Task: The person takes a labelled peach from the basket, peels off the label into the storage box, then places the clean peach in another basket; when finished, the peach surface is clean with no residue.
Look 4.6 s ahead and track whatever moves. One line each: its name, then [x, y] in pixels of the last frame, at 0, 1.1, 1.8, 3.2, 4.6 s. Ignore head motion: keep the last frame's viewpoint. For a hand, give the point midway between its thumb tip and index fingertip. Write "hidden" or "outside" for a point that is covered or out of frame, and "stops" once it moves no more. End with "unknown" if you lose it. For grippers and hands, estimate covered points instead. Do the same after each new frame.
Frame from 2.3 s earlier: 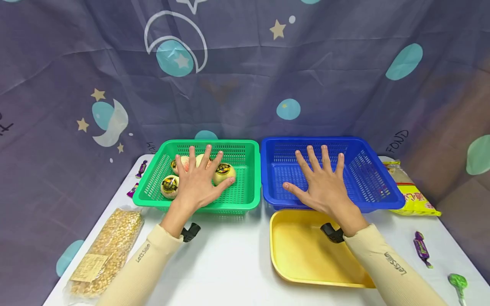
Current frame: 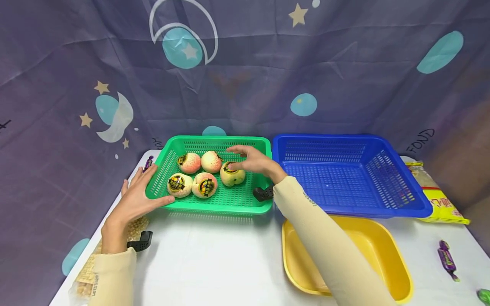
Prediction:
pale yellow peach with pink blush: [233, 174] [231, 175] [227, 169] [263, 214] [259, 251]
round black and yellow label: [230, 168] [232, 171] [230, 164] [270, 211] [264, 251]
left hand: [170, 180] [169, 181] [168, 181] [263, 215] [264, 252]
right hand: [233, 159] [234, 177] [230, 171] [266, 218] [270, 251]

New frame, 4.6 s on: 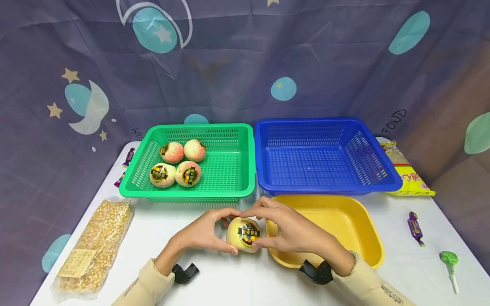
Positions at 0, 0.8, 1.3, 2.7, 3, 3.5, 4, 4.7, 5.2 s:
round black and yellow label: [248, 234] [248, 236] [248, 235] [285, 223] [284, 225] [285, 222] [289, 221] [291, 231] [291, 231]
left hand: [248, 235] [248, 236] [246, 235] [243, 235] [243, 235] [243, 235] [244, 234] [243, 236] [238, 238]
right hand: [253, 233] [248, 232] [251, 231] [292, 221] [294, 227] [293, 229] [298, 226] [305, 218] [352, 186]

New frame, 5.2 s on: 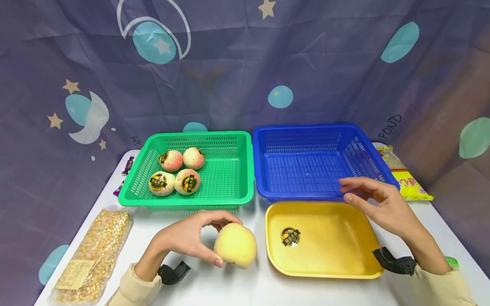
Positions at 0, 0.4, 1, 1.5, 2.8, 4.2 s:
pale yellow peach with pink blush: [236, 245] [231, 200] [256, 150] [285, 128] [318, 171] [291, 185]
left hand: [239, 245] [234, 200] [258, 150] [288, 129] [323, 172] [314, 155]
right hand: [350, 191] [378, 172] stops

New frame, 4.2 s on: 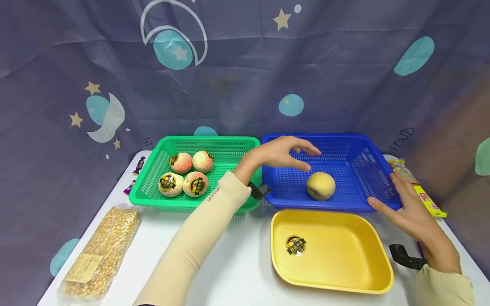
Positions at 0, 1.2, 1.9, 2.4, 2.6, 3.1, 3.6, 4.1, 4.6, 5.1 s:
round black and yellow label: [198, 186] [198, 186] [198, 186] [198, 186] [198, 186] [198, 186] [198, 186] [196, 183] [191, 180] [193, 174]
left hand: [323, 163] [172, 172] [161, 179] stops
right hand: [390, 185] [390, 185] [370, 171] [315, 166] [290, 162] [230, 159] [200, 169] [205, 185] [208, 184] [207, 180]

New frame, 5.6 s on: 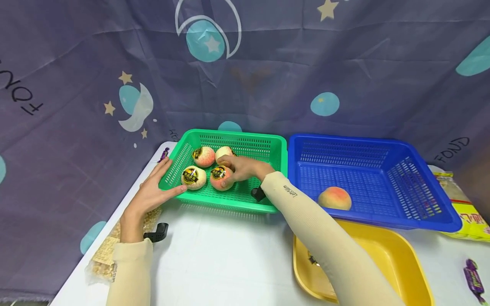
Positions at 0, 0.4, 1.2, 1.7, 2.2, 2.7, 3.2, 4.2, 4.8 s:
pink-red peach: [222, 178] [224, 180] [248, 180] [261, 213] [266, 240] [265, 252] [265, 252] [263, 247] [265, 247]
round black and yellow label: [218, 173] [222, 177] [247, 177] [262, 210] [265, 238] [262, 250] [266, 250] [266, 245] [273, 248]
right hand: [226, 173] [228, 179] [252, 181] [266, 213] [270, 241] [269, 253] [270, 254] [268, 244] [273, 248]

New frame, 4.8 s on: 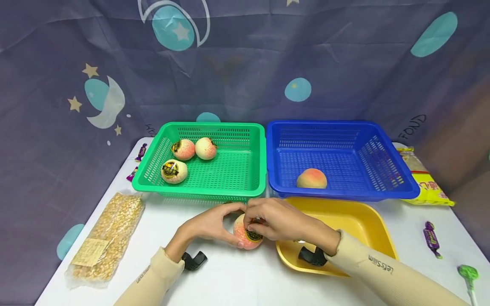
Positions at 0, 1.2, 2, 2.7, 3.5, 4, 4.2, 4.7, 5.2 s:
pink-red peach: [247, 232] [246, 232] [245, 231] [238, 231] [238, 172] [278, 136] [292, 132] [314, 132] [316, 143]
round black and yellow label: [254, 231] [314, 227] [320, 229] stops
left hand: [254, 232] [249, 232] [249, 233] [242, 231] [241, 171] [282, 133] [298, 129] [322, 129] [325, 142]
right hand: [255, 231] [323, 224] [334, 227] [372, 203] [404, 176] stops

